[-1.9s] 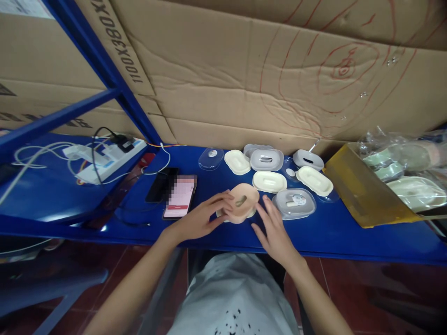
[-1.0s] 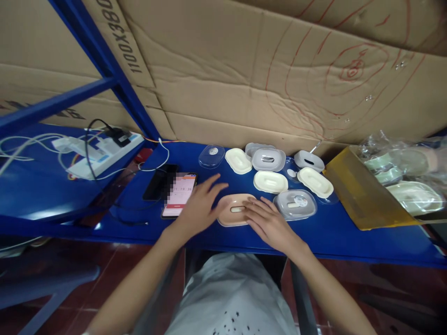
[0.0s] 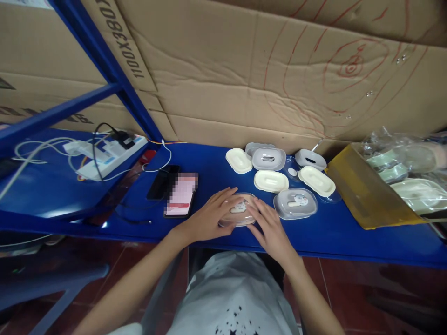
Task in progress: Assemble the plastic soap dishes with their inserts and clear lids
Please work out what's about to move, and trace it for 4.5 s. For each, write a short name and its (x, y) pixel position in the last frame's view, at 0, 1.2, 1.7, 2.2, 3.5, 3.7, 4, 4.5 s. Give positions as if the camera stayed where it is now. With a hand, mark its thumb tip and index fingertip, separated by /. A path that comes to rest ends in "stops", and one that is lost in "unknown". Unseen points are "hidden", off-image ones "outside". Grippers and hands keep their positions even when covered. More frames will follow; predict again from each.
pink slotted soap dish insert: (237, 213) (217, 171) stops
clear lid with sticker: (238, 207) (219, 167) stops
gray slotted soap dish insert: (295, 205) (252, 200) (248, 196) (234, 193) stops
clear lid with sticker: (298, 200) (253, 195) (250, 191) (235, 189) stops
cream soap dish base: (270, 181) (270, 181) (270, 181) (273, 199) (262, 220) (260, 219) (260, 227) hidden
gray slotted soap dish insert: (268, 159) (268, 159) (268, 159) (268, 159) (280, 193) (277, 193) (263, 218) (264, 221)
clear lid with sticker: (330, 195) (324, 200) (319, 197) (311, 192) stops
left hand: (232, 223)/(246, 199) (248, 213)/(258, 200) (245, 211)/(255, 204) (247, 219)/(254, 213) (252, 238)/(254, 238) (252, 237)/(255, 230) (252, 235)/(258, 217) (253, 237)/(256, 222)
right hand: (251, 224)/(247, 204) (317, 206)/(326, 196) (306, 207)/(303, 199) (279, 211)/(274, 201) (288, 195)/(289, 182) (277, 212)/(276, 196) (268, 242)/(262, 221) (284, 223)/(281, 205)

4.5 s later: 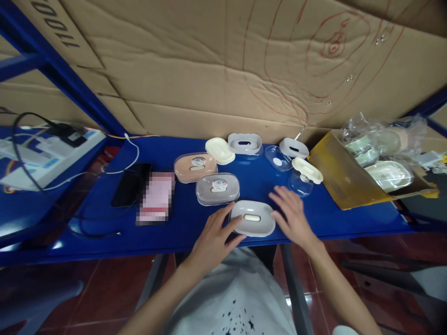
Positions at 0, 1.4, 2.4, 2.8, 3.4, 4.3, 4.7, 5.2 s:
gray slotted soap dish insert: (252, 219) (248, 228) (254, 230) (242, 223) (242, 223) (258, 220) (257, 221) (255, 223)
clear lid with sticker: (300, 184) (300, 184) (300, 184) (300, 184) (300, 184) (303, 178) (285, 217) (254, 218)
cream soap dish base: (307, 170) (253, 213) (259, 217) (259, 210) (259, 214) (275, 190) stops
left hand: (242, 234)/(243, 218) (240, 232)/(241, 210) (245, 234)/(246, 217) (222, 208)/(222, 193) (227, 214)/(231, 200) (247, 237)/(246, 230) (244, 236)/(247, 215) (242, 235)/(245, 210)
right hand: (272, 216)/(268, 198) (263, 230)/(252, 224) (264, 236)/(255, 228) (264, 231)/(257, 222) (264, 234)/(258, 225) (295, 193)/(300, 184) (290, 231)/(292, 218) (260, 241)/(253, 233)

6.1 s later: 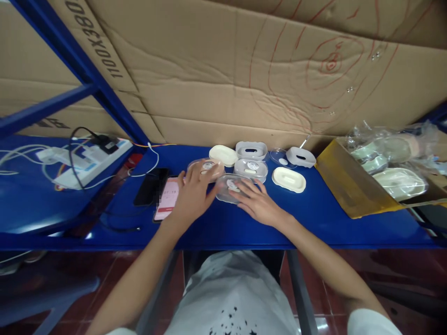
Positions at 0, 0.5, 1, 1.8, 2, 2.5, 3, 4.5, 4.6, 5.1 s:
gray slotted soap dish insert: (234, 190) (227, 188) (227, 188) (227, 188) (227, 188) (227, 188) (227, 188) (284, 167) stops
clear lid with sticker: (234, 185) (227, 183) (227, 183) (227, 183) (227, 183) (227, 183) (227, 183) (286, 163) (290, 166) (290, 166)
cream soap dish base: (289, 180) (276, 205) (246, 219) hidden hidden hidden hidden hidden hidden hidden
gray slotted soap dish insert: (301, 157) (301, 157) (301, 157) (250, 220) (251, 219) (254, 223) (251, 224) (275, 200) stops
clear lid with sticker: (281, 157) (281, 157) (281, 157) (281, 157) (287, 165) (293, 196) (247, 214) (275, 195) (278, 191) (278, 191)
gray slotted soap dish insert: (251, 150) (251, 150) (251, 150) (251, 150) (251, 150) (251, 150) (251, 150) (251, 150) (252, 151) (237, 213)
left hand: (219, 185)/(217, 168) (256, 224)/(264, 209) (235, 237)/(243, 222) (241, 239)/(243, 223) (243, 237)/(245, 221) (243, 241)/(248, 219) (240, 239)/(240, 207) (276, 239)/(282, 208) (267, 236)/(274, 207) (226, 220)/(230, 203)
right hand: (242, 201)/(232, 190) (289, 213)/(282, 197) (298, 168)/(302, 159) (271, 202)/(262, 193) (285, 176)/(284, 172) (307, 191)/(304, 185) (262, 239)/(250, 223) (273, 174)/(269, 161) (260, 169)/(257, 157) (242, 197)/(237, 202)

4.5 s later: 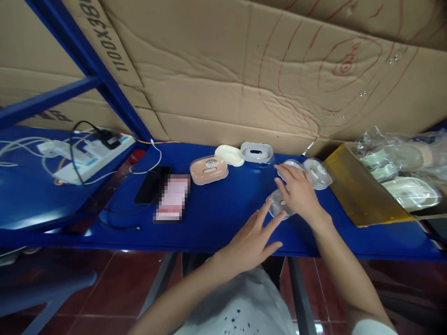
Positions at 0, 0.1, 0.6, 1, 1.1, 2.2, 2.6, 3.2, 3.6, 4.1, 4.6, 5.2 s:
clear lid with sticker: (282, 201) (286, 197) (286, 197) (286, 197) (286, 197) (286, 197) (286, 197) (286, 197) (286, 197) (286, 197) (286, 197) (297, 202)
cream soap dish base: (229, 155) (229, 155) (229, 155) (229, 155) (229, 155) (237, 206) hidden hidden hidden hidden hidden hidden
gray slotted soap dish insert: (256, 153) (257, 152) (240, 217) (240, 222) (242, 223) (237, 205) (229, 220) (221, 221) (234, 220) (240, 219) (241, 218) (235, 194)
clear lid with sticker: (262, 163) (262, 163) (262, 163) (255, 158) (254, 157) (266, 158) (263, 161) (242, 190) (233, 214) (241, 214) (240, 214) (234, 190)
left hand: (280, 245)/(287, 214) (271, 242)/(279, 212) (229, 223)/(234, 206) (236, 234)/(237, 212) (239, 241)/(240, 219) (227, 223)/(234, 212) (221, 236)/(221, 221) (215, 237)/(210, 203) (232, 235)/(228, 198) (236, 234)/(233, 201) (235, 234)/(231, 200) (237, 208)/(230, 184)
right hand: (278, 178)/(275, 164) (265, 171)/(262, 159) (247, 201)/(240, 204) (255, 166)/(252, 152) (251, 166)/(248, 151) (253, 221)/(240, 212) (260, 176)/(255, 163) (249, 210)/(245, 188) (239, 238)/(232, 215) (247, 236)/(242, 212) (249, 238)/(248, 214) (278, 221)/(281, 201)

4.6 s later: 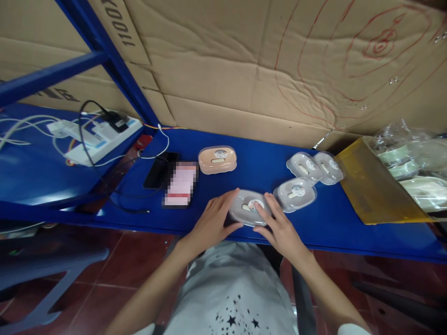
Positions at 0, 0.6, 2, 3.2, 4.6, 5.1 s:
pink slotted soap dish insert: (217, 161) (217, 161) (229, 158) (246, 150) (220, 158) (220, 158)
clear lid with sticker: (219, 155) (219, 155) (230, 150) (213, 139) stops
gray slotted soap dish insert: (304, 168) (304, 168) (304, 168) (304, 168) (304, 168) (304, 154)
clear lid with sticker: (307, 164) (307, 164) (307, 164) (307, 164) (307, 164) (303, 149)
cream soap dish base: hidden hidden hidden hidden (298, 196) (249, 143)
gray slotted soap dish insert: (295, 195) (295, 205) (292, 186) (289, 202) (288, 158) (288, 158)
clear lid with sticker: (298, 191) (311, 196) (277, 189) stops
cream soap dish base: hidden hidden hidden (253, 188) (266, 151) (261, 141)
gray slotted soap dish insert: (249, 208) (244, 185) (249, 177) (294, 169) stops
clear lid with sticker: (252, 204) (247, 179) (270, 143) (270, 143) hidden hidden
left hand: (242, 224)/(239, 190) (244, 198)/(238, 174) (234, 162)/(232, 148) (241, 156)/(241, 154) (255, 161)/(255, 162) (261, 175)/(270, 163)
right hand: (255, 228)/(256, 205) (286, 213)/(292, 194) (257, 195)/(256, 177) (286, 210)/(283, 196) (290, 219)/(282, 210) (300, 157)/(298, 148)

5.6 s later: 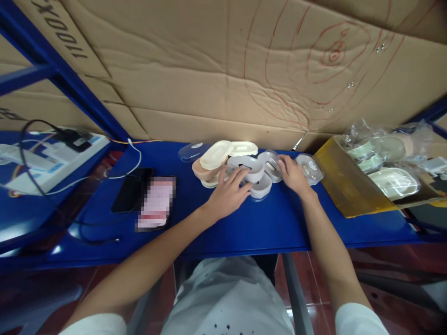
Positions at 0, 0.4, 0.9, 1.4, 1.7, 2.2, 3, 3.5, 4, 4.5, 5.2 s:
gray slotted soap dish insert: (309, 170) (309, 170) (309, 170) (302, 170) (292, 168) (290, 166) (303, 158) stops
clear lid with sticker: (312, 167) (312, 167) (312, 167) (305, 163) (307, 153) (308, 161) hidden hidden hidden hidden hidden
gray slotted soap dish insert: (272, 167) (268, 163) (273, 154) (267, 167) stops
clear lid with sticker: (272, 161) (283, 159) (274, 157) (264, 155) stops
cream soap dish base: (217, 154) (217, 154) (217, 154) (217, 154) (217, 154) (217, 154) (217, 154) (217, 154) (217, 154) (210, 152) (229, 231)
gray slotted soap dish insert: (246, 167) (241, 162) (242, 166) (241, 166) (242, 166) (241, 166) (236, 166) (221, 172) (230, 219) (229, 216) (267, 218)
gray slotted soap dish insert: (260, 185) (255, 177) (254, 184) (254, 184) (254, 184) (254, 186) (249, 180) (244, 176) (234, 177) stops
left hand: (249, 192)/(252, 187) (245, 183)/(245, 179) (251, 198)/(259, 186) (251, 201)/(260, 187) (250, 201)/(260, 187) (250, 201)/(259, 187) (240, 187)/(244, 174) (216, 191)/(227, 171) (221, 227)/(234, 216) (212, 165)/(207, 158) (214, 259)/(220, 237)
right hand: (279, 162)/(276, 155) (267, 172)/(265, 166) (277, 159)/(274, 154) (299, 165)/(305, 156) (307, 158)/(305, 152) (283, 175)/(283, 164) (309, 161)/(305, 148) (235, 203)/(233, 200) (246, 197)/(239, 197) (229, 237)/(223, 223) (274, 238)/(264, 225)

